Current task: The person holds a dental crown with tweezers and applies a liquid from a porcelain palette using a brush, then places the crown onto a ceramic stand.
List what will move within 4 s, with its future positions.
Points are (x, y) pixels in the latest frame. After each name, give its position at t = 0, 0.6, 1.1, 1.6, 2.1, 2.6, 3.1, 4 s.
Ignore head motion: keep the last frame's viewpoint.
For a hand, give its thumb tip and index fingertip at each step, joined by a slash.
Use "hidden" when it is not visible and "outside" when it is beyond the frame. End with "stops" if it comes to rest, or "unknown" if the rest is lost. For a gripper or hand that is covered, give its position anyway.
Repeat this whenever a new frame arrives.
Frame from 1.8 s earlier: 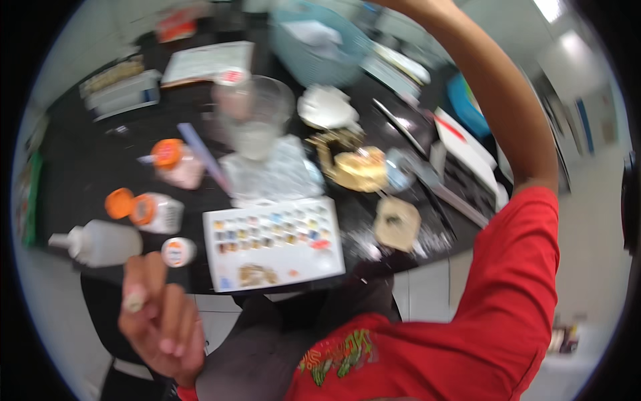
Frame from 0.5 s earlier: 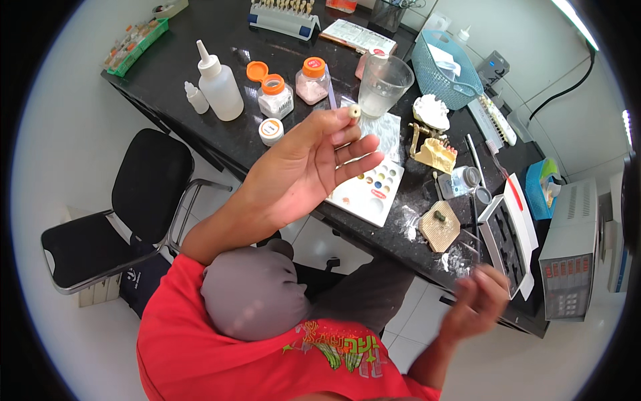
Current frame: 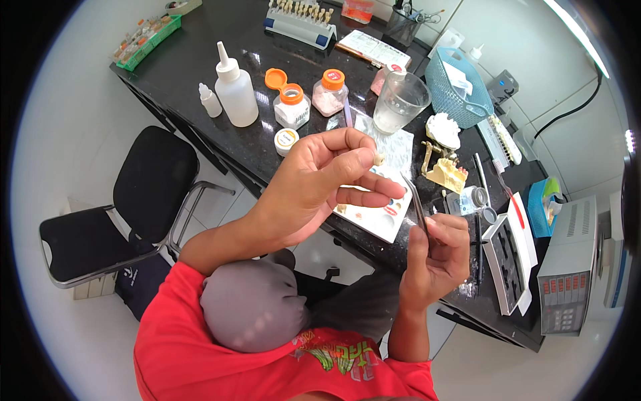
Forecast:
small ivory dental crown: (377, 158) (380, 167) (378, 177) (376, 175) (359, 163) (376, 230) (375, 227) (359, 233)
curved metal tweezers: (419, 213) (406, 210) (404, 212) (398, 215) (377, 225) (367, 269) (350, 257) (340, 252)
fine black-handled brush: (479, 244) (479, 244) (479, 244) (479, 244) (479, 244) (479, 244) (479, 244) (444, 270)
left hand: (370, 147)/(372, 155) (371, 154)/(371, 160) (372, 163)/(369, 168) (364, 170)/(359, 171) (384, 225)/(395, 199) (375, 262)/(378, 259) (359, 251)/(361, 245) (345, 249)/(343, 247)
right hand: (411, 227)/(430, 221) (401, 226)/(416, 219) (399, 227)/(414, 220) (391, 231)/(404, 222) (377, 244)/(372, 231) (493, 269)/(498, 264) (502, 287)/(510, 274) (421, 243)/(425, 237)

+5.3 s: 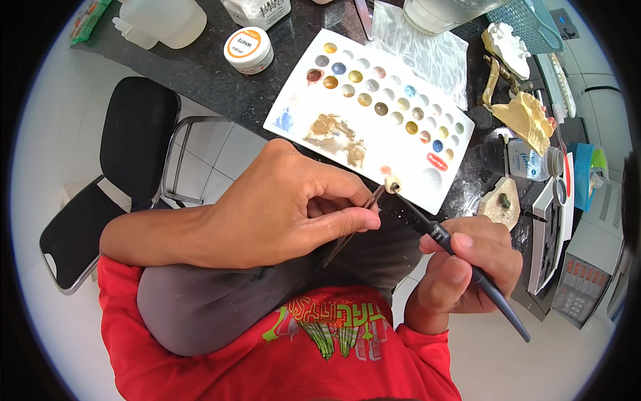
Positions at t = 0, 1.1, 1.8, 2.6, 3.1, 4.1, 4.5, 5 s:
small ivory dental crown: (393, 184) (391, 185) (389, 187) (379, 211) (382, 219) stops
curved metal tweezers: (353, 227) (352, 227) (351, 226) (357, 208) stops
fine black-handled brush: (463, 263) (466, 262) (467, 261) (501, 256) (464, 274) stops
left hand: (362, 222)/(356, 212) (360, 222)/(355, 215) (360, 223)/(355, 214) (344, 217)/(349, 207) (335, 213)/(350, 204) stops
right hand: (439, 253)/(458, 234) (444, 251)/(461, 235) (444, 252)/(464, 233) (484, 263)/(503, 235) (441, 274)/(458, 257) (438, 270)/(456, 256) (436, 264)/(454, 252) (440, 263)/(458, 252)

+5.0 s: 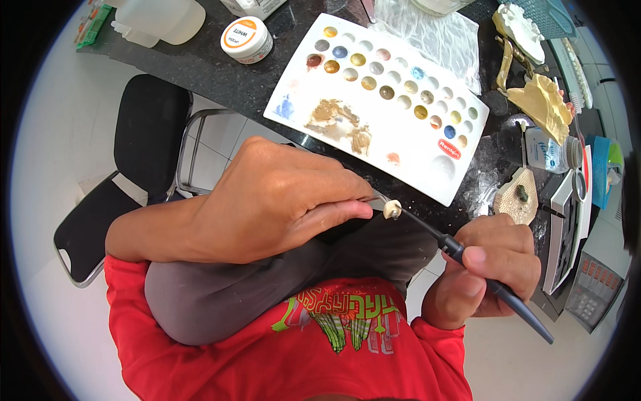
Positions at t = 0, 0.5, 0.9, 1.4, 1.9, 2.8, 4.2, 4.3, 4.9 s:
small ivory dental crown: (393, 210) (398, 184) (395, 183) (393, 184) (393, 184) (389, 182) (404, 175) (398, 170) (385, 136)
curved metal tweezers: (371, 202) (362, 200) (361, 199) (361, 199) (360, 200) (356, 201) (360, 197) (355, 199) (359, 243)
fine black-handled brush: (478, 269) (476, 268) (470, 266) (466, 270) (466, 269) (472, 265) (517, 263) (511, 256) (503, 248)
left hand: (345, 206)/(358, 195) (358, 215)/(354, 198) (361, 214)/(354, 199) (362, 213)/(355, 199) (362, 213)/(354, 201) (356, 212)/(355, 196) (359, 218)/(347, 198) (358, 219)/(347, 201) (380, 210)/(376, 220)
right hand: (450, 259)/(470, 248) (451, 271)/(477, 256) (437, 252)/(465, 245) (428, 255)/(460, 248) (427, 259)/(460, 248) (443, 248)/(467, 240) (502, 241)/(520, 226) (497, 235)/(511, 222) (483, 217)/(492, 210)

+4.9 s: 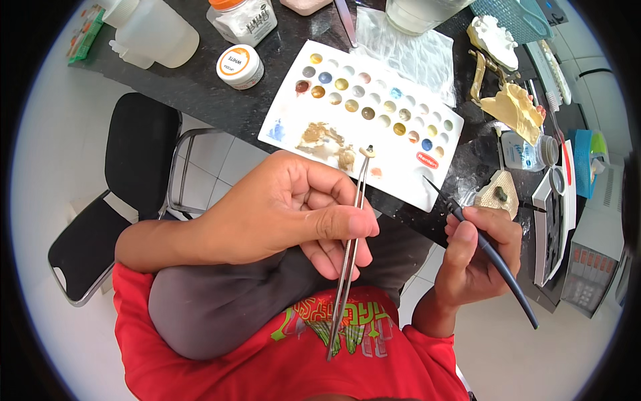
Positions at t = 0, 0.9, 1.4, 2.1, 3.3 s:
small ivory dental crown: (368, 152) (396, 191) (395, 177) (395, 177) (392, 181)
curved metal tweezers: (350, 251) (342, 256) (359, 204) stops
fine black-handled brush: (485, 246) (482, 248) (484, 264) (448, 257) (461, 267)
left hand: (366, 219)/(363, 229) (356, 257)/(348, 241) (359, 231)/(343, 206) stops
right hand: (463, 219)/(471, 211) (461, 220)/(469, 212) (463, 261)/(489, 242) (425, 249)/(451, 236) (443, 252)/(460, 240)

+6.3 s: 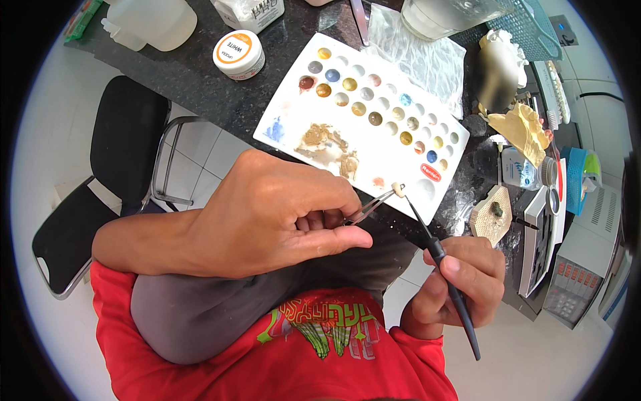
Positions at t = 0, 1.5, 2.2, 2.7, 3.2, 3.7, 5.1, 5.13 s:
small ivory dental crown: hidden (312, 183) (315, 191) (281, 203) (334, 214) (385, 192) (378, 190) (378, 190)
curved metal tweezers: hidden (296, 200) (297, 216) (298, 228) (343, 240) (380, 244) (369, 253) (369, 253)
fine black-handled brush: (448, 275) (521, 208) (513, 177) (554, 335) (530, 304) (530, 343) (443, 274) (442, 274)
right hand: (420, 265)/(448, 258) (493, 188)/(509, 175) (476, 146)/(490, 125) (559, 320)/(562, 315) (532, 297)/(534, 295) (538, 335)/(543, 326) (420, 267)/(447, 261) (419, 267)/(446, 261)

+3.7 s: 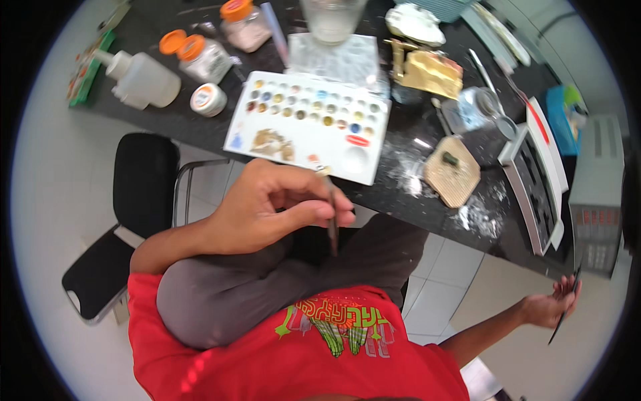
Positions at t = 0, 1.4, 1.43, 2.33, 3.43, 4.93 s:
fine black-handled brush: (566, 304) (381, 223) (381, 224) (374, 222) (370, 223) (370, 227)
right hand: (573, 292)/(576, 281) (366, 226)/(375, 208) (366, 226)/(375, 208) (357, 222)/(367, 204) (351, 227)/(359, 209) (352, 230)/(359, 212)

